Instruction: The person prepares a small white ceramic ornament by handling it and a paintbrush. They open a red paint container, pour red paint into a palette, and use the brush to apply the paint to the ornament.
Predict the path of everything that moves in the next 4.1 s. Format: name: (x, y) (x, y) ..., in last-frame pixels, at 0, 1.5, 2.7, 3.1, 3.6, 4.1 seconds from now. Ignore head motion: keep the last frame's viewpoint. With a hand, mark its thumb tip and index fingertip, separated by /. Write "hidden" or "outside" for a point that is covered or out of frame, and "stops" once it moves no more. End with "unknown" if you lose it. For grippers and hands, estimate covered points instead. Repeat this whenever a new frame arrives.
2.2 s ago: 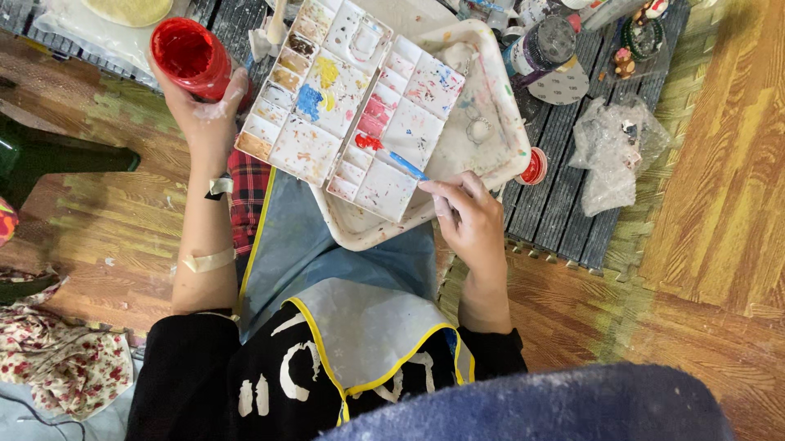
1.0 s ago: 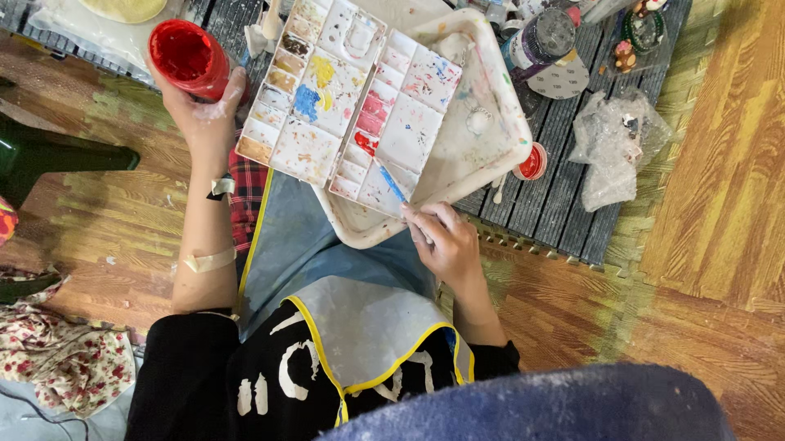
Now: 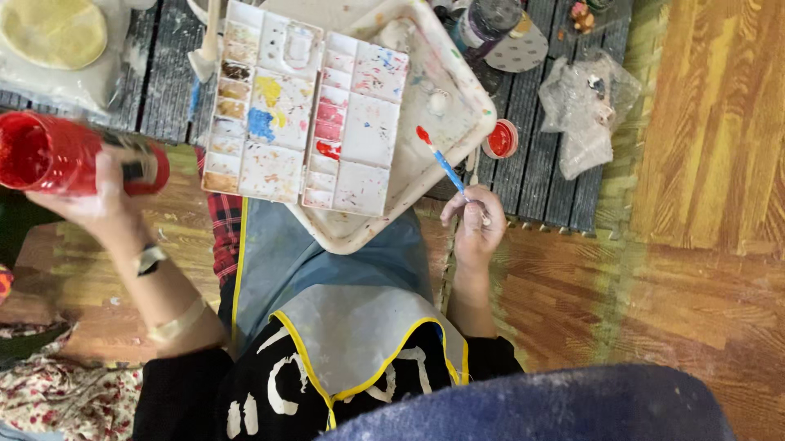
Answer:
red paint jar: (80, 156) (229, 183) (202, 204) (192, 203) (168, 197) (151, 192)
white jar lid with red inside: (499, 138) (295, 170) (267, 185) (263, 195) (278, 194) (260, 195)
blue-handled paintbrush: (450, 173) (357, 112) (291, 91) (289, 110) (289, 109) (278, 101)
left hand: (123, 157)/(30, 138) (265, 192)/(222, 144) (249, 235)/(220, 161) (236, 228)/(221, 161) (221, 198)/(236, 167) (216, 189)/(217, 170)
right hand: (474, 206)/(467, 193) (289, 183)/(330, 161) (254, 243)/(286, 173) (239, 244)/(276, 185) (248, 205)/(275, 158) (231, 214)/(261, 166)

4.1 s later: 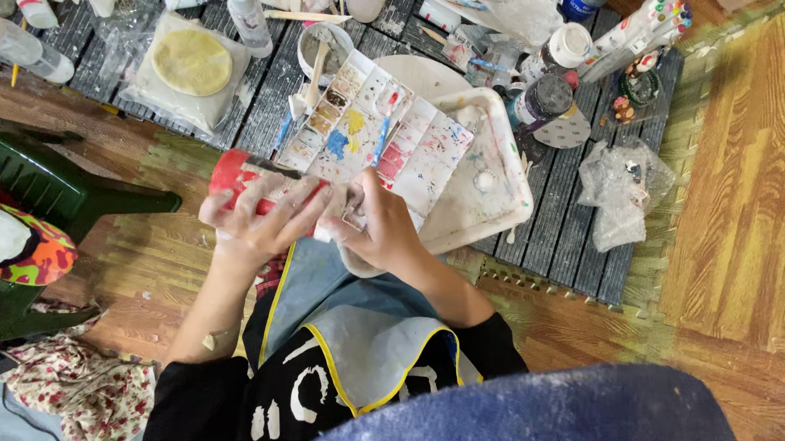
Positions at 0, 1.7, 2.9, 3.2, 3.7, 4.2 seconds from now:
red paint jar: (261, 191) (280, 79) stops
white jar lid with red inside: (334, 213) (269, 59) stops
blue-handled paintbrush: (381, 141) (486, 154) (602, 287) (606, 300) (616, 297) (643, 303)
white paint jar: hidden hidden (540, 249) (532, 280) (526, 306) (520, 271)
black jar lid: hidden hidden (557, 256) (551, 293) (543, 313) (573, 269)
right hand: (320, 221)/(354, 187) (407, 194)/(428, 183) (527, 250)/(572, 272) (524, 296)/(570, 300) (529, 330)/(580, 321) (553, 269)/(601, 284)

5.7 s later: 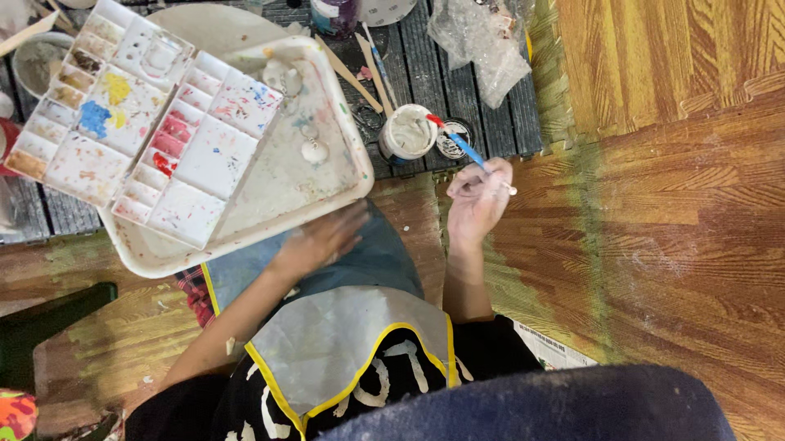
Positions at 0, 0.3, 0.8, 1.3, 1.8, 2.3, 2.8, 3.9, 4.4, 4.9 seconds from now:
blue-handled paintbrush: (467, 149) (435, 152) (368, 159) (242, 181) (247, 192) (247, 194) (278, 199) (300, 199) (336, 163) (316, 151)
white folding paint palette: (143, 126) (143, 126) (143, 126) (143, 126) (144, 157) (168, 159) (170, 173) (128, 186) (65, 252) (65, 252)
paint-stained white plastic tray: (235, 157) (235, 157) (235, 157) (235, 157) (216, 154) (219, 147) stops
left hand: (355, 238)/(362, 214) (323, 240)/(338, 224) (240, 230)/(237, 222) (224, 262)/(209, 254) (261, 264)/(246, 249) (264, 274)/(251, 266) (200, 259)/(179, 251) (235, 260)/(213, 254) (183, 267)/(152, 253) outside
right hand: (504, 176)/(490, 167) (474, 175)/(459, 166) (428, 179)/(400, 167) (283, 194)/(280, 184) (284, 206)/(276, 201) (286, 207)/(278, 200) (312, 217)/(303, 208) (338, 220)/(325, 210) (372, 181)/(360, 175) (359, 165)/(344, 158)

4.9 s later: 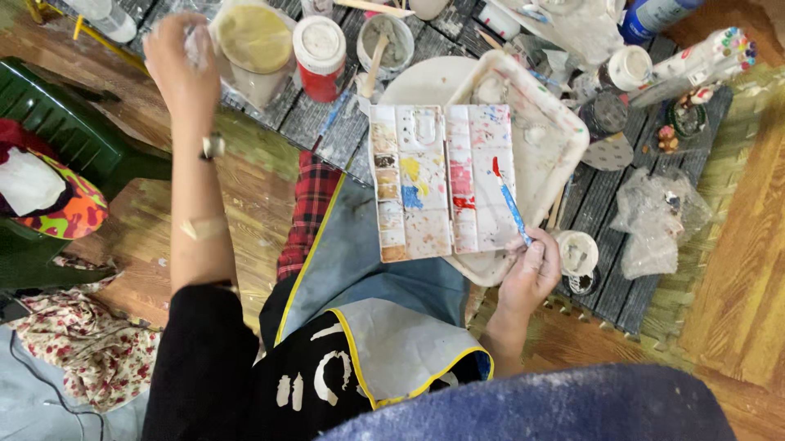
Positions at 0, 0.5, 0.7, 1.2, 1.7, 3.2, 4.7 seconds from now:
blue-handled paintbrush: (513, 209) (487, 213) (462, 211) (401, 209) (393, 215) stops
crumpled white tissue: hidden hidden (226, 32) (353, 203) (364, 196) (366, 191) (359, 176)
left hand: (200, 39)/(200, 28) outside (190, 28)/(206, 11) (332, 197)/(354, 162) (358, 196)/(362, 167) (360, 208)/(347, 149) (356, 179)/(350, 172)
right hand: (538, 242)/(529, 230) (515, 246)/(507, 230) (491, 238)/(487, 227) (430, 237)/(437, 231) (415, 238)/(426, 237) (430, 243)/(436, 237) (412, 242)/(422, 243)

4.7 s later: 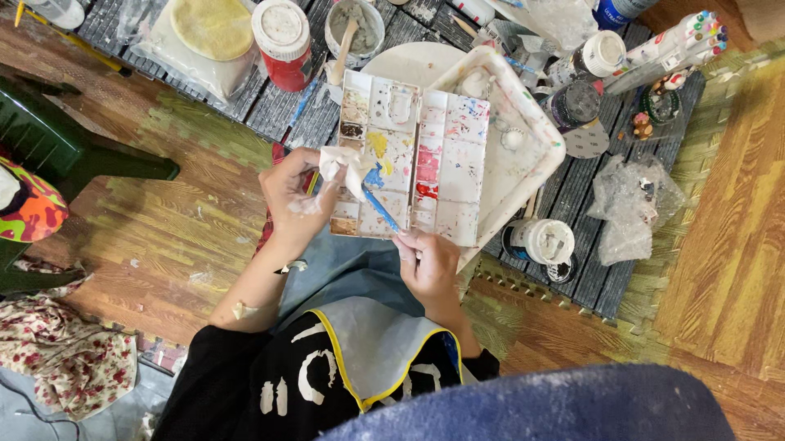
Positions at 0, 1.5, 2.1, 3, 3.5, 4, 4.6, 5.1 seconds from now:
blue-handled paintbrush: (381, 211) (460, 237) (460, 235) (447, 222) (443, 208) (422, 214) (414, 226) (421, 214)
crumpled white tissue: (343, 168) (361, 99) (361, 99) (327, 96) (288, 103) (395, 168) (371, 164) (365, 140)
left hand: (339, 171)/(333, 165) (443, 214)/(448, 198) (431, 210)/(438, 181) (322, 120)/(306, 105) (299, 120)/(291, 115) (358, 195)/(375, 170) (372, 187)/(379, 175) (348, 162)/(356, 142)
right hand: (398, 235)/(408, 235) (500, 267)/(491, 258) (497, 268)/(488, 257) (488, 259)/(478, 243) (481, 256)/(464, 239) (461, 250)/(450, 242) (433, 253)/(426, 250) (452, 250)/(444, 246)

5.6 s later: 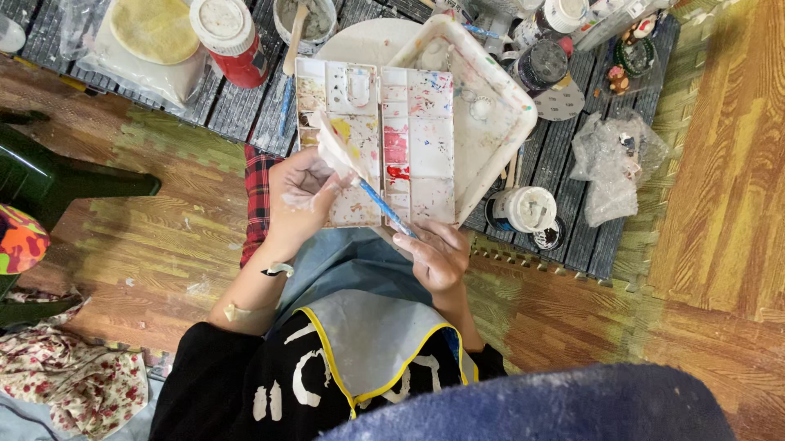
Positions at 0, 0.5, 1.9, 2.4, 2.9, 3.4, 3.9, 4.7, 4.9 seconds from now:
blue-handled paintbrush: (383, 207) (383, 197) (559, 236) (560, 230) (555, 234) (586, 255) (439, 197) (433, 202) (431, 204)
crumpled white tissue: (336, 149) (344, 146) (266, 94) stops
left hand: (348, 174)/(348, 162) (338, 162)/(337, 157) (250, 118)/(271, 117) (242, 119)/(251, 114) (219, 128)/(236, 121) (212, 153)/(227, 137) (354, 200)/(367, 192) (430, 230)/(434, 192) (429, 231)/(435, 192)
right hand: (404, 237)/(399, 235) (421, 227)/(410, 224) (574, 252)/(574, 250) (564, 233)/(568, 232) (579, 247)/(572, 242) (618, 291)/(614, 279) (468, 230)/(469, 222) (460, 237)/(462, 227) (460, 238)/(461, 228)

